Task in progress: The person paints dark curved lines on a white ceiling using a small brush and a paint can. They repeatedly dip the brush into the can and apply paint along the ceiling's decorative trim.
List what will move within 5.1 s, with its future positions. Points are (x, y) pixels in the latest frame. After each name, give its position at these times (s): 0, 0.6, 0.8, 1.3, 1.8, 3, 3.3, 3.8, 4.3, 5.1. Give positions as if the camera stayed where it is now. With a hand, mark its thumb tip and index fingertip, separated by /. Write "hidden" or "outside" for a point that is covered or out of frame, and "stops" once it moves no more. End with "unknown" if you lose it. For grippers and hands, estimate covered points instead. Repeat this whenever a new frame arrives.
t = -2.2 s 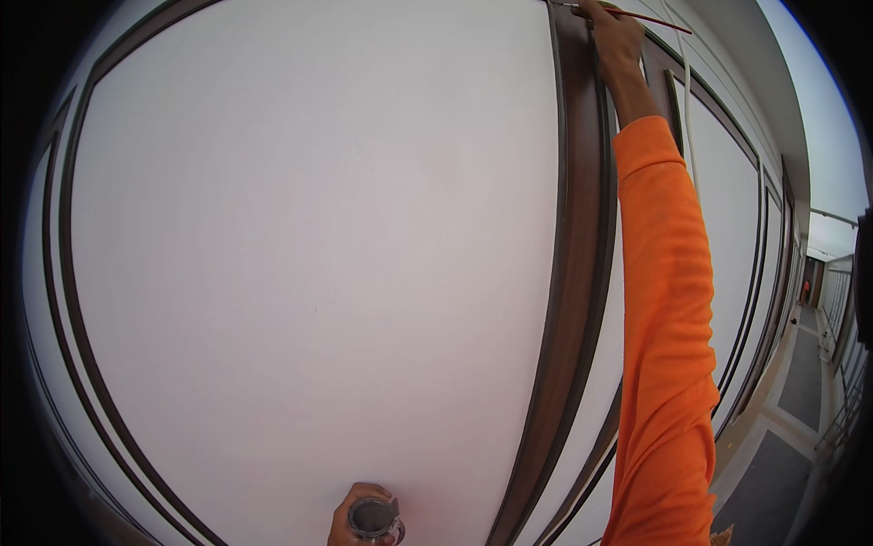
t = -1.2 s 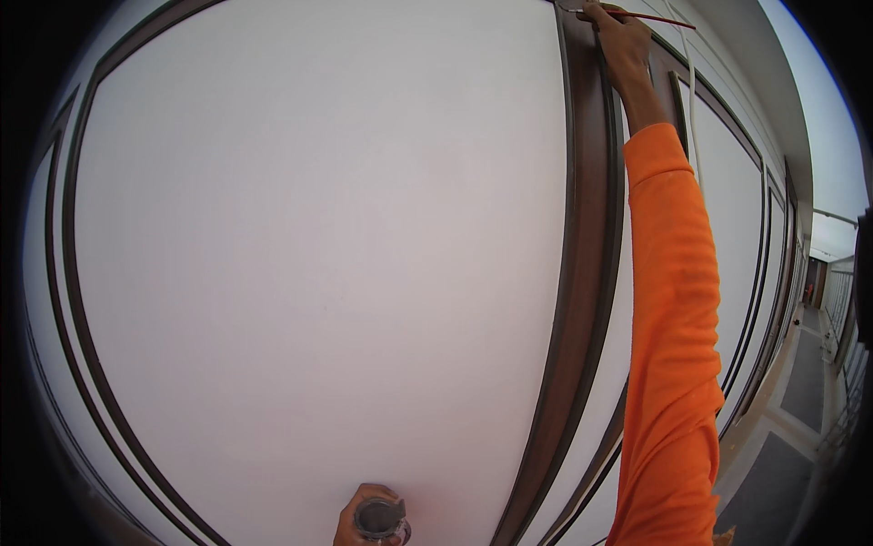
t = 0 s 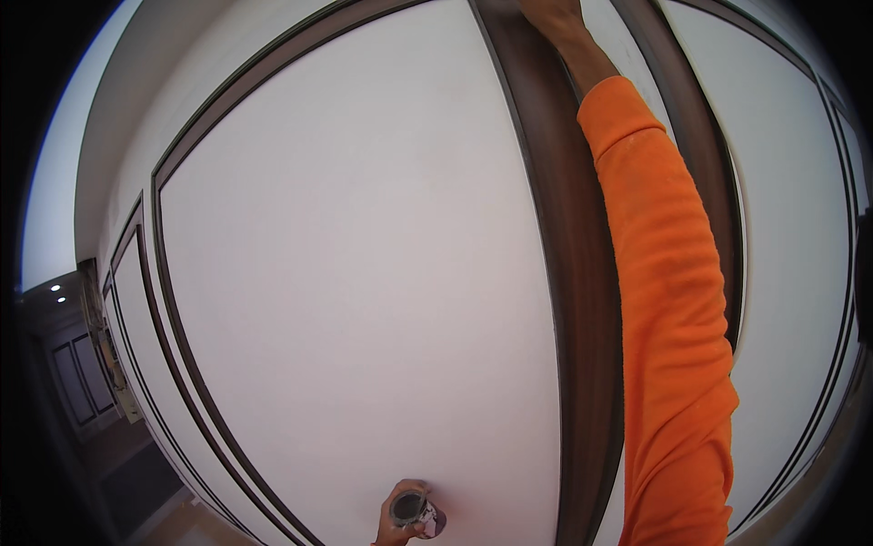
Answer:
small metal paint can: (415, 512) (419, 511) (421, 511) (417, 511) (422, 512) (422, 514) (416, 512) (416, 515) (420, 514) (440, 526)
left hand: (430, 519)/(423, 491) (439, 513)/(430, 492) (438, 510)/(431, 490) (432, 506)/(427, 487) (435, 508)/(428, 488) (442, 527)/(429, 492) (433, 531)/(425, 492) (433, 534)/(425, 495) (437, 534)/(431, 497) (455, 539)/(451, 507)

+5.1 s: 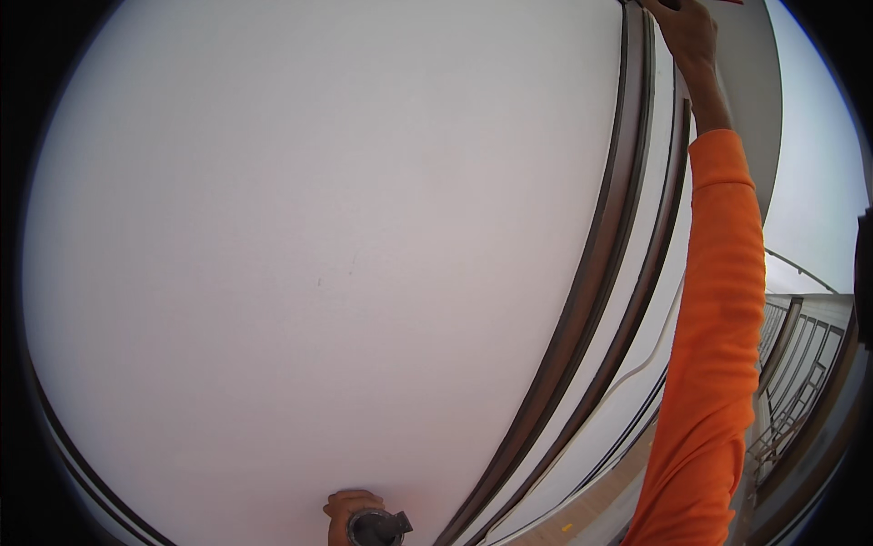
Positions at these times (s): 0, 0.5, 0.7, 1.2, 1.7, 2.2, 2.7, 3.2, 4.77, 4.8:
small metal paint can: (374, 528) hidden hidden hidden hidden (382, 544) (381, 502) (425, 453) (549, 449) (548, 448)
thin red-handled paintbrush: (693, 1) outside outside outside outside outside outside (712, 179) (600, 416) (597, 416)
right hand: outside outside outside outside outside outside (637, 1)/(639, 3) (681, 164)/(682, 155) (572, 433)/(572, 424) (569, 434)/(569, 425)

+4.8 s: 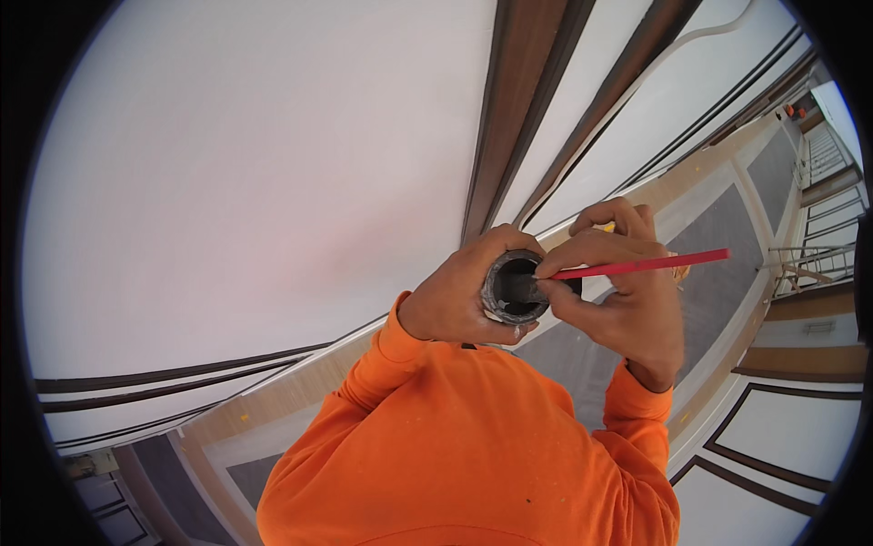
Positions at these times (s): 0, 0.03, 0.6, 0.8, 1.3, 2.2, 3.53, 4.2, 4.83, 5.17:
small metal paint can: (516, 287) (514, 286) (499, 278) (501, 274) (466, 216) (369, 233) (343, 241) (334, 221) (338, 214) (340, 218)
thin red-handled paintbrush: (625, 268) (617, 266) (589, 250) (615, 234) (810, 132) hidden hidden hidden hidden hidden
left hand: (526, 331)/(537, 257) (524, 332)/(535, 256) (510, 326)/(520, 247) (511, 319)/(519, 243) (500, 260)/(481, 174) (416, 247)/(347, 184) (389, 261)/(333, 193) (371, 218)/(332, 194) (366, 210)/(334, 188) (373, 214)/(333, 189)
right hand: (555, 286)/(555, 273) (548, 286)/(547, 273) (529, 283)/(530, 271) (545, 263)/(556, 249) (811, 128)/(797, 119) unknown

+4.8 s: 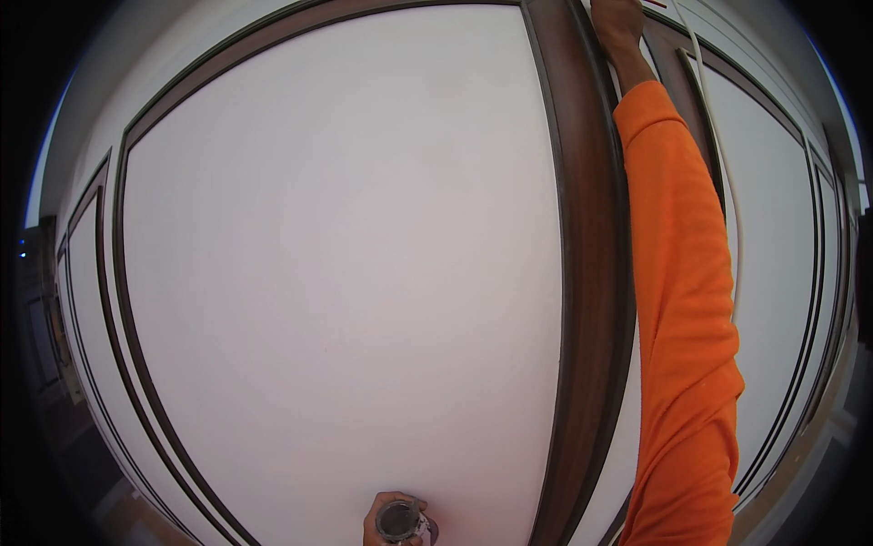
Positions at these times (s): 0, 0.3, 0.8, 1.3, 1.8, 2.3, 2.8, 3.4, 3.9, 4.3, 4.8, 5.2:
thin red-handled paintbrush: (648, 3) (636, 0) outside outside (650, 2) (671, 7) hidden hidden hidden hidden hidden hidden
left hand: (426, 530)/(411, 504) (429, 532)/(410, 504) (416, 545)/(409, 502) (418, 545)/(410, 503) (429, 535)/(410, 507) (423, 535)/(408, 509) (426, 535)/(406, 508) outside/(407, 506) outside/(405, 509) outside/(406, 508) (424, 544)/(408, 509) (432, 538)/(413, 511)

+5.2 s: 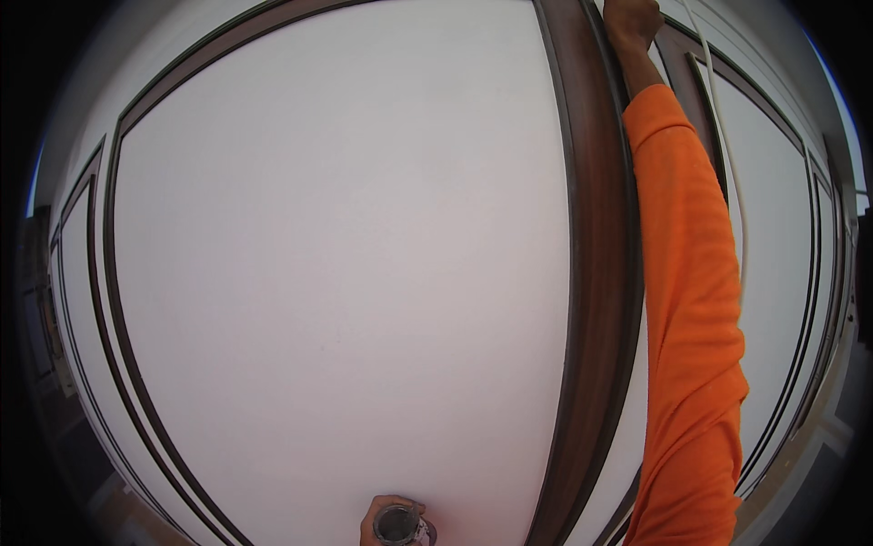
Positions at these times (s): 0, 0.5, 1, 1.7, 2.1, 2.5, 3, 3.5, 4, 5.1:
small metal paint can: (401, 526) (403, 525) (401, 526) (400, 523) (398, 521) (387, 514) outside outside outside outside
thin red-handled paintbrush: hidden hidden hidden hidden (698, 51) (622, 432) (547, 518) outside outside (572, 509)
left hand: (429, 535)/(409, 507) (426, 535)/(411, 509) (425, 535)/(410, 510) (422, 532)/(409, 507) (418, 532)/(407, 506) (411, 535)/(394, 492) outside/(449, 539) outside outside outside/(493, 539)
right hand: outside outside outside outside (649, 6)/(635, 5) (588, 432)/(586, 420) (467, 535)/(475, 524) outside outside (553, 511)/(559, 510)

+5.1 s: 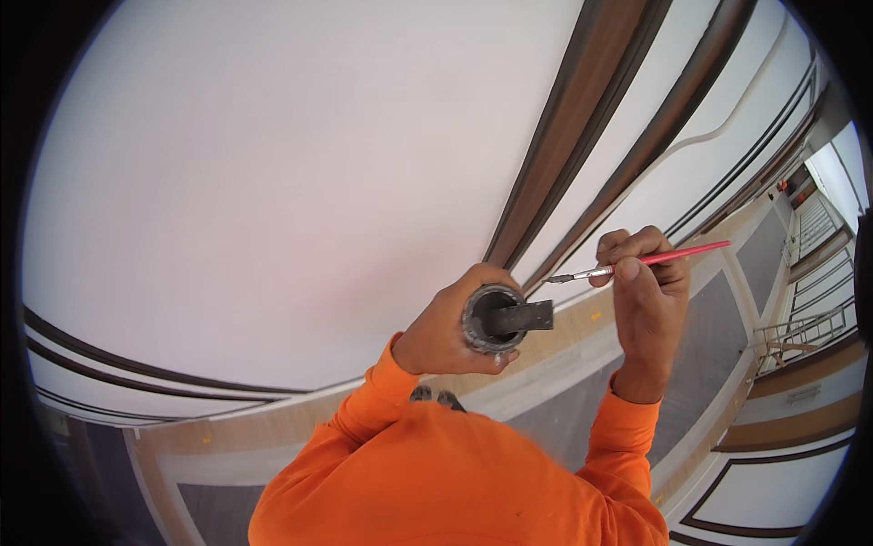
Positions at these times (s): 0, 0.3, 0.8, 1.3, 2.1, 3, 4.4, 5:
small metal paint can: (494, 318) (478, 286) (427, 271) (416, 279) (420, 277) (420, 283) (418, 290) (415, 294)
thin red-handled paintbrush: (638, 262) (703, 186) hidden hidden hidden hidden hidden hidden
left hand: (510, 356)/(514, 290) (507, 323)/(492, 251) (453, 292)/(430, 231) (434, 293)/(418, 230) (454, 306)/(432, 239) (454, 312)/(428, 241) (454, 320)/(427, 247) (452, 328)/(426, 252)
right hand: (620, 262)/(619, 260) (708, 175)/(694, 179) unknown

